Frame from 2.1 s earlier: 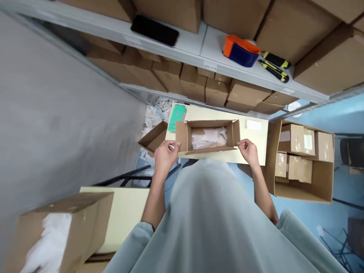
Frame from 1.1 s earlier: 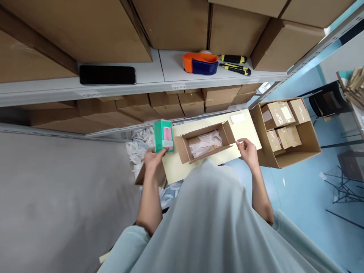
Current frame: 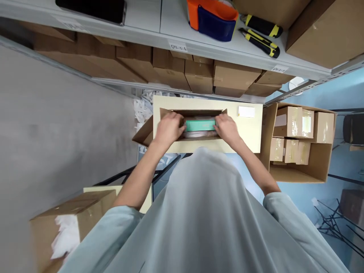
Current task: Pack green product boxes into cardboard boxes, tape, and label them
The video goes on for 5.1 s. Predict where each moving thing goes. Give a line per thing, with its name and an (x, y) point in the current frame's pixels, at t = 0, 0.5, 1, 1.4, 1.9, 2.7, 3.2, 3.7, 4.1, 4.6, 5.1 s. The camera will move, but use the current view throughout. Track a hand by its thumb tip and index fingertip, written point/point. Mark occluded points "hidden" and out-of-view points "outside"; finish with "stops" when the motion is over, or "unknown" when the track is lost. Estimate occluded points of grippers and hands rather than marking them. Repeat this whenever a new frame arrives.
green product box: (200, 125) (199, 127) (131, 206) outside outside stops
small cardboard shipping box: (196, 125) (196, 127) (140, 186) (93, 263) outside outside stops
white foam padding piece: hidden hidden hidden hidden hidden outside (92, 268) outside stops
white foam padding piece: hidden hidden hidden hidden hidden hidden hidden hidden outside (78, 269) outside
left hand: (182, 127)/(180, 122) (167, 136)/(166, 139) (118, 223)/(121, 224) outside outside outside (100, 271)/(105, 259) outside outside outside outside
right hand: (216, 126)/(216, 123) (223, 132)/(225, 136) (171, 171)/(178, 169) (102, 234)/(112, 227) (36, 263)/(51, 249) outside (86, 260)/(97, 252) (62, 253)/(67, 248) outside (98, 245)/(100, 246) (69, 264)/(65, 264)

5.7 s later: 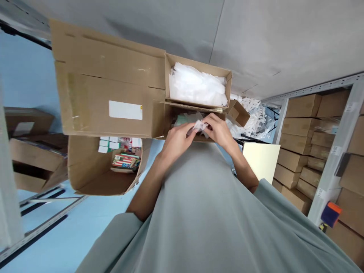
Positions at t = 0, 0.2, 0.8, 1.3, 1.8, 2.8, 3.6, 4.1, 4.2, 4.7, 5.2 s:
green product box: (185, 121) (185, 121) (195, 136) (242, 185) (280, 211) (285, 212) (285, 212) (285, 212) (285, 212) hidden hidden
small cardboard shipping box: (193, 124) (193, 124) (193, 130) (234, 172) (264, 193) (255, 183) (268, 193) (266, 192) (267, 192) (265, 189) (265, 189)
white foam padding piece: (183, 121) (183, 121) (184, 135) (224, 170) (263, 190) hidden (267, 189) hidden hidden hidden hidden
white foam padding piece: (193, 118) (193, 118) (198, 132) (235, 177) (267, 200) (257, 186) (269, 194) (269, 194) (269, 194) hidden hidden
white foam padding piece: (200, 126) (200, 121) (203, 132) (235, 178) (264, 200) (255, 189) (270, 198) (270, 198) (270, 198) hidden hidden
left hand: (195, 131)/(198, 129) (180, 125)/(180, 121) (159, 132)/(157, 131) (218, 156)/(216, 154) (266, 179)/(264, 176) (260, 186)/(260, 183) (267, 183)/(273, 178) (252, 191)/(261, 181) (255, 189)/(264, 180) (264, 180)/(267, 177) (267, 180)/(267, 175)
right hand: (201, 126)/(197, 125) (209, 127)/(204, 127) (224, 139)/(223, 141) (247, 193)/(243, 194) (263, 213)/(259, 213) (267, 190)/(264, 186) (272, 208)/(274, 203) (275, 202)/(277, 198) (275, 205)/(278, 201) (264, 201)/(263, 200) (264, 201)/(264, 198)

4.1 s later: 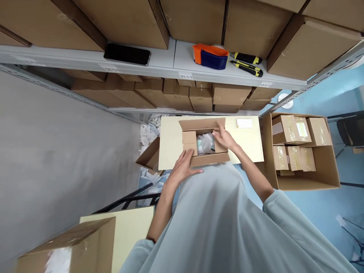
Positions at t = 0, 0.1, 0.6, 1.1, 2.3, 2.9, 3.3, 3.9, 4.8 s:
orange and blue tape dispenser: (211, 57) (211, 57) (211, 57) (211, 57) (211, 57) (205, 55) (210, 114) (205, 141) (206, 157)
left hand: (201, 168)/(193, 149) (199, 163)/(191, 146) (191, 145)/(189, 138) (190, 142)/(188, 137) (181, 116)/(182, 108) (200, 75)/(200, 67) (204, 128)/(203, 127) (191, 134)/(191, 126) (181, 152)/(184, 152)
right hand: (215, 132)/(214, 123) (218, 131)/(218, 122) (221, 140)/(221, 138) (220, 139)/(221, 135) (217, 110)/(221, 96) (215, 68)/(212, 58) (209, 125)/(208, 120) (207, 153)/(205, 147) (206, 162)/(219, 162)

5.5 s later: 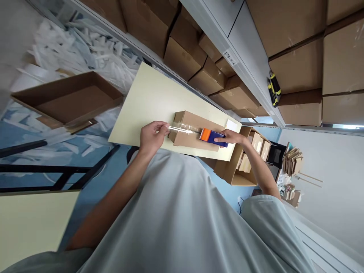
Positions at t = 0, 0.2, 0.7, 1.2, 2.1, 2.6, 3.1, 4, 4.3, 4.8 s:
small cardboard shipping box: (196, 130) (196, 130) (201, 133) (199, 133) (205, 134) (209, 135) (215, 141) (204, 132) (200, 132) (205, 125)
orange and blue tape dispenser: (213, 137) (212, 136) (216, 139) (226, 141) (233, 144) (235, 140) (259, 69) stops
left hand: (168, 125)/(167, 126) (170, 124)/(170, 126) (181, 126)/(179, 127) (185, 125)/(185, 127) (190, 125)/(188, 133) (196, 127)/(191, 126) (248, 89)/(253, 75) (191, 128)/(181, 129) (190, 128)/(183, 131) (185, 123)/(183, 123)
right hand: (214, 143)/(220, 145) (212, 142)/(220, 145) (211, 143)/(221, 147) (222, 147)/(223, 147) (227, 148)/(230, 148) (231, 142)/(232, 143) (262, 74)/(257, 77) (214, 137)/(222, 130) (215, 134)/(219, 131) (226, 134)/(223, 130)

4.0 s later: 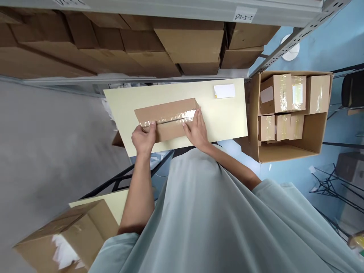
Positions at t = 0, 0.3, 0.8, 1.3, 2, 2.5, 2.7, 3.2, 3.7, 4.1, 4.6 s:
small cardboard shipping box: (168, 121) (171, 121) (158, 113) (140, 112) (136, 107) stops
orange and blue tape dispenser: (0, 0) (0, 0) (0, 0) (0, 0) outside (178, 140) (184, 144) (188, 156) (198, 138) (205, 127) (203, 127)
left hand: (155, 122)/(150, 128) (154, 124)/(154, 129) (128, 124)/(132, 125) (107, 127)/(112, 124) (38, 123)/(38, 100) (143, 160)/(135, 147) (153, 165)/(151, 153) (169, 167)/(169, 161) (155, 159)/(160, 156) (157, 136)/(159, 135) (152, 128)/(156, 125)
right hand: (179, 121)/(194, 105) (189, 115)/(201, 106) (183, 111)/(184, 106) (170, 133)/(164, 133) outside (176, 156)/(176, 143) (188, 159)/(185, 147) (197, 161)/(201, 154) (208, 142)/(211, 136) (213, 130)/(215, 127) (210, 131)/(213, 127)

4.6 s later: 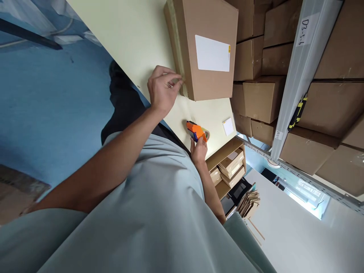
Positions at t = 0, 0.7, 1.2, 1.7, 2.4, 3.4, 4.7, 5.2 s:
small cardboard shipping box: (204, 50) (207, 52) (203, 61) (205, 65) (174, 61) (178, 68) (198, 80) (199, 78)
orange and blue tape dispenser: (197, 132) (192, 135) (197, 142) (224, 111) (179, 111) (216, 108) (213, 121) hidden
left hand: (184, 78)/(181, 77) (203, 87)/(193, 75) (197, 82)/(190, 70) (200, 84)/(191, 69) (171, 34)/(163, 24) (190, 53)/(196, 40) (201, 114)/(205, 105) (204, 115)/(206, 109)
right hand: (192, 139)/(195, 139) (191, 142)/(190, 142) (197, 150)/(193, 146) (231, 115)/(220, 116) (183, 120)/(175, 115) (216, 116)/(215, 108) (215, 127)/(209, 126) unknown

